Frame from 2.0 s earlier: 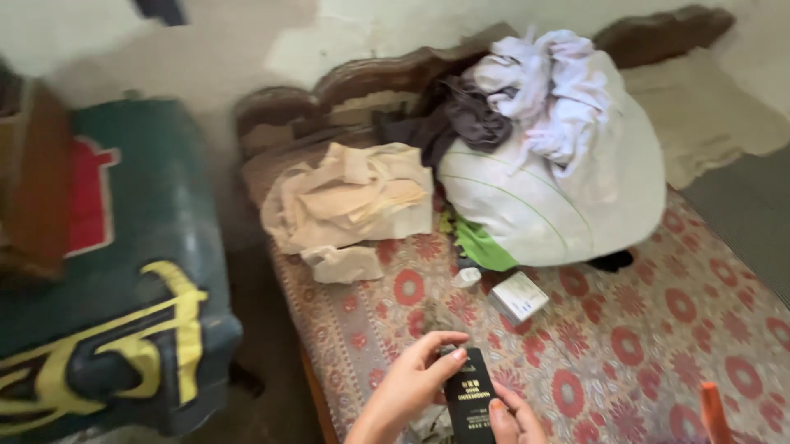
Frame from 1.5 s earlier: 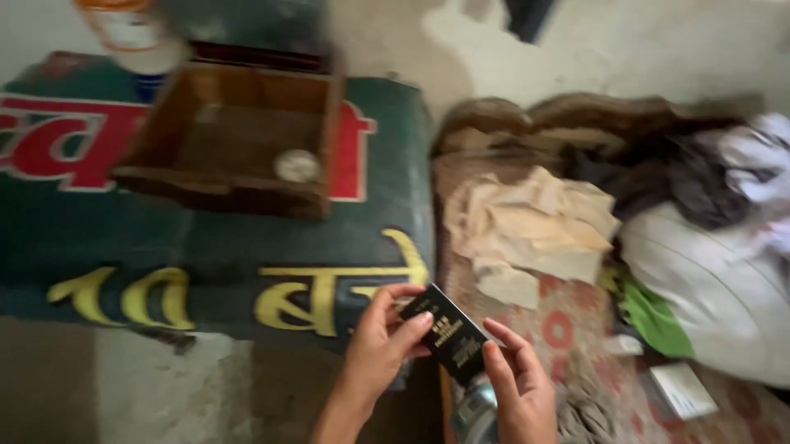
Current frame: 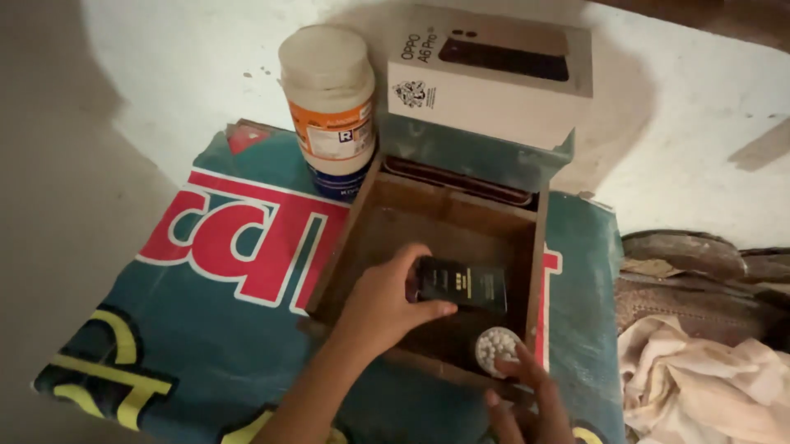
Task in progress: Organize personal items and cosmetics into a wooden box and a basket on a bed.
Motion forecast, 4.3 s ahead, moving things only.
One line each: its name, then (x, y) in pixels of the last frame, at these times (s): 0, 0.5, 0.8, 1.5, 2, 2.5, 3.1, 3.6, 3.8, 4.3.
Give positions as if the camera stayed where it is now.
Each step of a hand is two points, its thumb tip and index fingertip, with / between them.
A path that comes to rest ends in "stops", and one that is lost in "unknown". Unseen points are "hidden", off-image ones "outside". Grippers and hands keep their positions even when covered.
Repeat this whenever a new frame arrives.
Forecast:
black perfume bottle: (459, 285) (481, 252) (476, 240) (475, 221) (475, 221) (475, 221) (475, 221) (475, 221) (475, 221) hidden
small jar with teal lid: hidden hidden hidden (503, 397) (460, 266) (508, 243) (489, 256) (489, 256) (489, 256) hidden
left hand: (455, 314)/(429, 262) (478, 265)/(458, 225) (468, 255)/(450, 216) (482, 335)/(500, 284) (475, 292)/(461, 226) (511, 263)/(499, 213) (506, 276)/(484, 232) outside outside outside
right hand: (495, 397)/(522, 356) (488, 390)/(500, 370) (477, 383)/(499, 355) (557, 368)/(524, 353) (537, 347)/(535, 331) (516, 379)/(545, 363) (517, 397)/(547, 373) outside outside outside

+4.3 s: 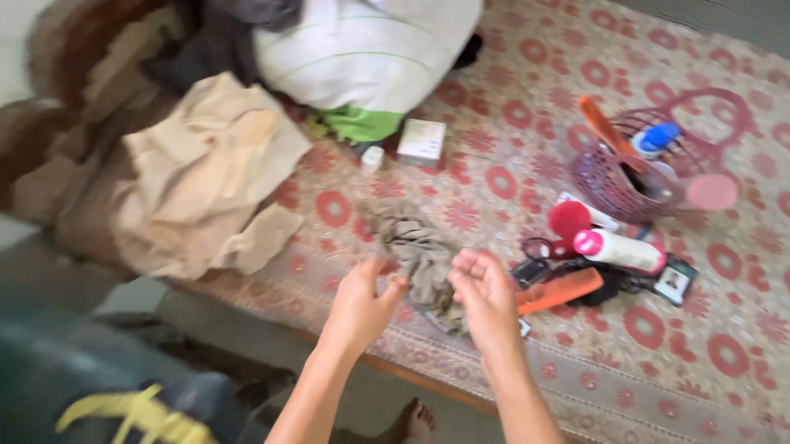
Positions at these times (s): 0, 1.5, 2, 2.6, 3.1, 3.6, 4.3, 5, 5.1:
grey cleaning rag: (420, 257) (434, 264) (467, 258) (550, 257) (598, 252) (624, 231) (566, 262) (532, 267) (532, 267)
white and pink powder bottle: (620, 252) (620, 252) (607, 246) (605, 247) (634, 299) (708, 225) (688, 213) (577, 170) (537, 167)
left hand: (404, 279)/(391, 265) (438, 285)/(432, 280) (495, 284)/(482, 267) (571, 291)/(583, 262) (641, 255)/(624, 256) (659, 225)/(643, 216) (581, 250)/(569, 239) (579, 201)/(559, 152) (549, 199)/(521, 157)

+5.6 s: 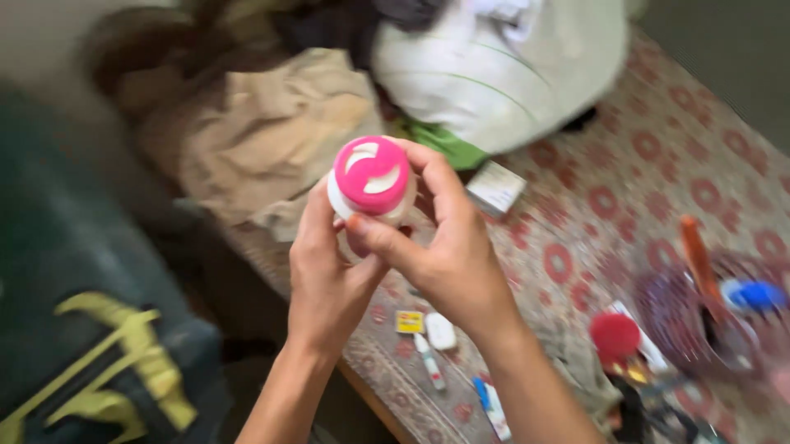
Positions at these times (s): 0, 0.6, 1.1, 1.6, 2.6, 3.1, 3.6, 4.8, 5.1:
white and pink powder bottle: (372, 185) outside outside outside outside hidden hidden hidden hidden
pink plastic basket: (716, 314) (716, 314) (716, 314) (716, 314) (716, 314) (716, 314) (716, 314) (695, 341) (698, 345)
clear container with pink lid: (742, 385) (742, 385) (742, 385) (742, 385) (742, 385) (742, 385) (742, 385) (727, 399) (739, 407)
left hand: (395, 228)/(358, 167) outside unknown
right hand: (357, 226)/(383, 149) outside outside outside outside (298, 254)/(309, 224) (557, 358)/(555, 335) (759, 417)/(735, 407) (779, 409)/(751, 414)

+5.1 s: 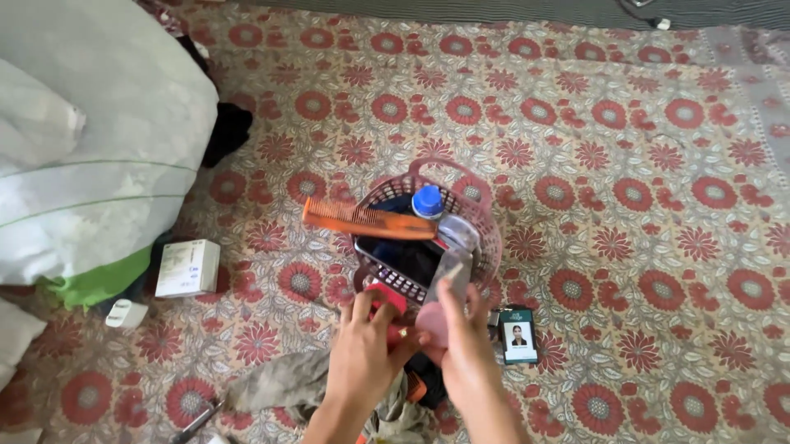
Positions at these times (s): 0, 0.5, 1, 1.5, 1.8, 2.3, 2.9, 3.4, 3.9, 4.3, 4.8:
clear container with pink lid: (443, 296) (463, 292) (466, 283) (496, 320) (511, 339) (520, 336) stops
large orange comb: (369, 222) (369, 222) (369, 222) (372, 240) (321, 230) (299, 254) (305, 285) stops
slim dark blue case: hidden hidden hidden (380, 209) (380, 209) (380, 209) (387, 203) (397, 210) (310, 215) (314, 323) (332, 273)
stack of smartphones: (399, 258) (399, 258) (399, 258) (399, 258) (399, 258) (393, 248) (401, 237) (394, 245) (393, 237) (399, 235) (429, 205)
left hand: (423, 338)/(397, 311) (417, 336)/(407, 321) (415, 305)/(411, 299) (341, 254)/(328, 233) (293, 257)/(284, 246) (312, 244)/(296, 217) (391, 225)/(370, 212) (380, 234)/(369, 218) (317, 237)/(302, 240) (314, 332)/(298, 322) (382, 201)/(362, 192)
right hand: (448, 287)/(465, 284) (504, 322)/(511, 303) (470, 294)/(481, 278) unknown

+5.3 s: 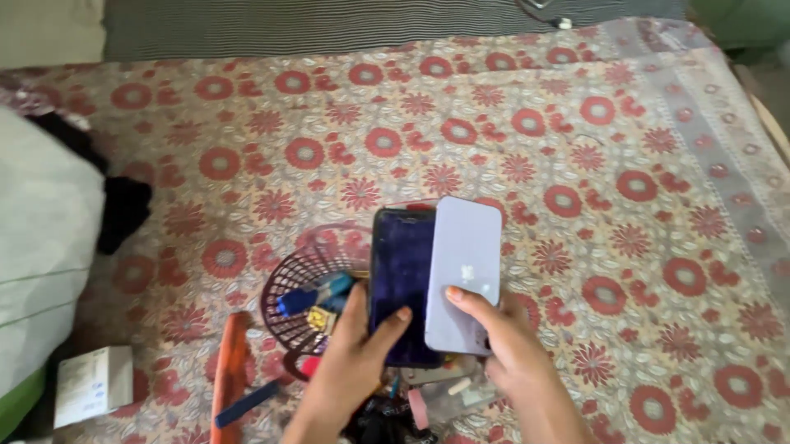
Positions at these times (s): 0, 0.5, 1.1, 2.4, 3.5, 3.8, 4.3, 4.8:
stack of smartphones: (438, 281) (516, 300) (504, 296) (490, 285) stops
blue-capped Nycil powder bottle: (314, 296) (314, 296) (314, 296) (346, 280) (202, 334) (219, 337) stops
small round clear plastic tub: (394, 286) (394, 286) (394, 286) (390, 289) (467, 326) (425, 354) hidden hidden
left hand: (405, 311)/(399, 284) (495, 315)/(474, 293) (491, 323)/(464, 302) (333, 333)/(340, 280) (203, 351)/(199, 330) (250, 305)/(251, 290) (346, 316)/(362, 281) (348, 323)/(358, 282)
right hand: (456, 294)/(453, 283) (529, 300)/(528, 294) (500, 310)/(529, 304) (376, 332)/(394, 273) (456, 345)/(478, 316) (443, 337)/(453, 319) (361, 320)/(375, 281) (367, 336)/(387, 297)

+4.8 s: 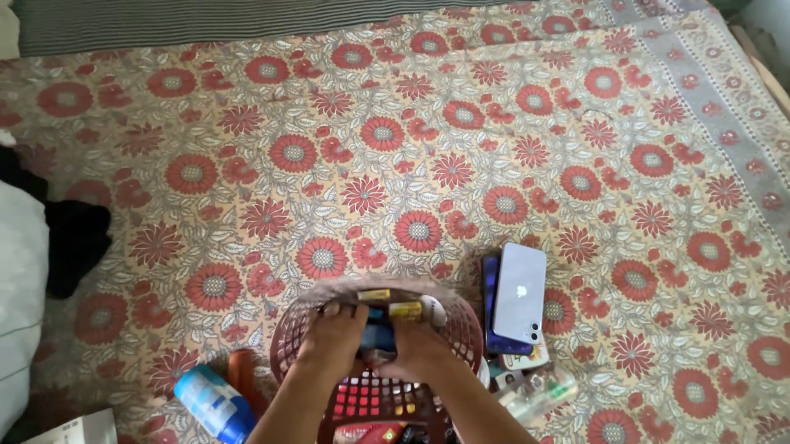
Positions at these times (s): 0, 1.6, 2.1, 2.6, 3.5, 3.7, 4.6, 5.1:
pink plastic basket: (377, 352) (377, 352) (373, 344) (376, 339) (359, 354) (359, 355) (393, 374) (390, 370)
dark blue spray bottle: (377, 337) (483, 338) (483, 338) (483, 338) (483, 338) (483, 338) hidden hidden
red padlock: hidden (370, 375) outside outside hidden hidden hidden hidden
left hand: (353, 362)/(358, 311) (375, 384)/(356, 349) outside/(217, 439) outside/(309, 438) (303, 420)/(282, 393) (301, 426)/(281, 395) (320, 422)/(275, 354) (320, 419)/(279, 352)
right hand: (378, 375)/(393, 324) (482, 384)/(492, 338) (458, 413)/(478, 327) (444, 397)/(479, 322) (442, 390)/(449, 363) (475, 384)/(468, 364) (346, 377)/(350, 308) (351, 355)/(327, 330)

